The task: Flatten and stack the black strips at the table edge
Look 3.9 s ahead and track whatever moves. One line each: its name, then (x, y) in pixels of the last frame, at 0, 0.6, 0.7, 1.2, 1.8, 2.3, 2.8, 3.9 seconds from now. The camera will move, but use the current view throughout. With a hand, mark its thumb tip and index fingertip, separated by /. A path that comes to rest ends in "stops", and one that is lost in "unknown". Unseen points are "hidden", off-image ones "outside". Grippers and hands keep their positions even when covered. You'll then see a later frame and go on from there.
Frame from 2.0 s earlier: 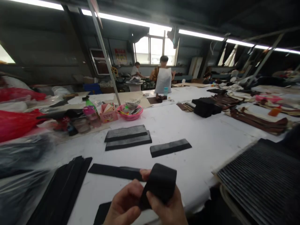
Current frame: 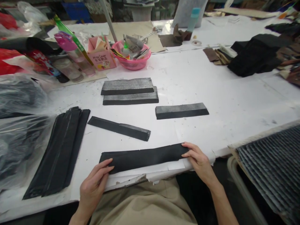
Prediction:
long flexible black strip: (146, 157) (145, 157) (144, 157) (150, 150) (150, 142) (148, 145) (145, 146) (151, 143)
left hand: (108, 173)/(113, 169) (120, 172)/(118, 161) (126, 172)/(125, 160) (135, 160)/(138, 152) (121, 149)/(119, 151) (119, 149)/(117, 151) (114, 151)/(113, 147) (110, 147)/(112, 143)
right hand: (189, 155)/(182, 157) (187, 154)/(184, 155) (187, 153)/(184, 153) (183, 138)/(182, 138) (183, 132)/(184, 136) stops

